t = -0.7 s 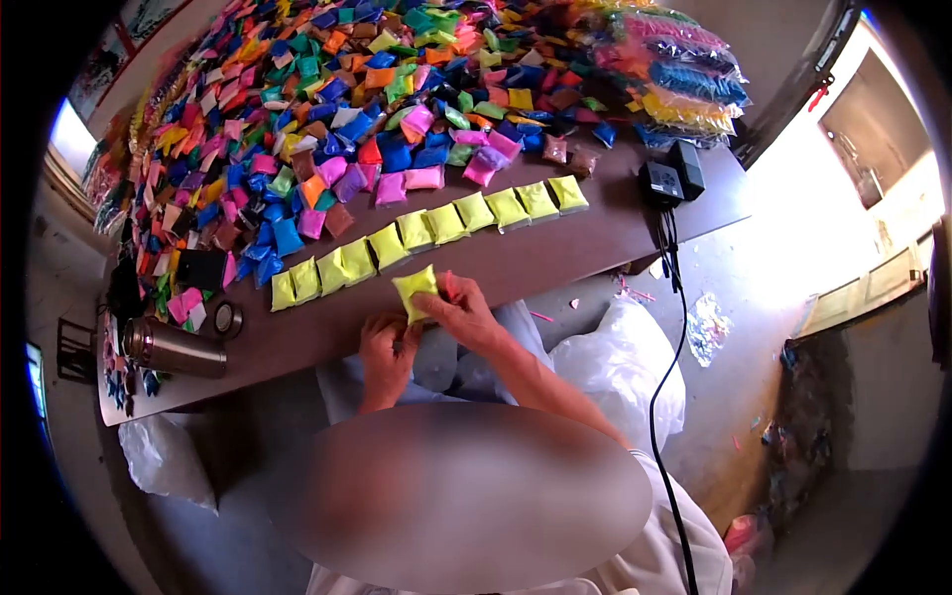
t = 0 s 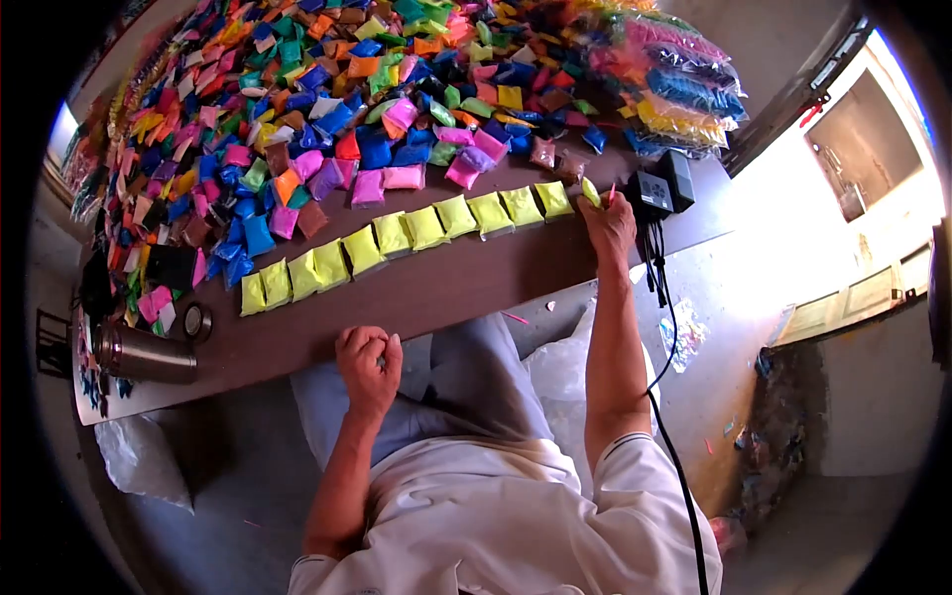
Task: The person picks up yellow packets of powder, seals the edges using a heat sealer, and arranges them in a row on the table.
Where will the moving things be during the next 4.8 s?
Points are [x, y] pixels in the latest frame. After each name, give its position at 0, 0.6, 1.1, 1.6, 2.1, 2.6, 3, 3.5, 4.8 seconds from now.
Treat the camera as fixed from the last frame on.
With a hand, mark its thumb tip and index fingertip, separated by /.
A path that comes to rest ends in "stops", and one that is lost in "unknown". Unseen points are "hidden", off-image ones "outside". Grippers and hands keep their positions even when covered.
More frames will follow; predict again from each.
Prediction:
thin pink plastic tool: [611, 193] [605, 193] [584, 197] [514, 205] [498, 195] hidden hidden hidden [490, 182]
right hand: [589, 201]/[607, 204] [579, 196]/[590, 193] [558, 194]/[572, 191] [493, 212]/[507, 204] [482, 208]/[493, 192] [413, 227]/[426, 210] [369, 237]/[379, 217] [319, 262]/[324, 238] [536, 211]/[546, 197]

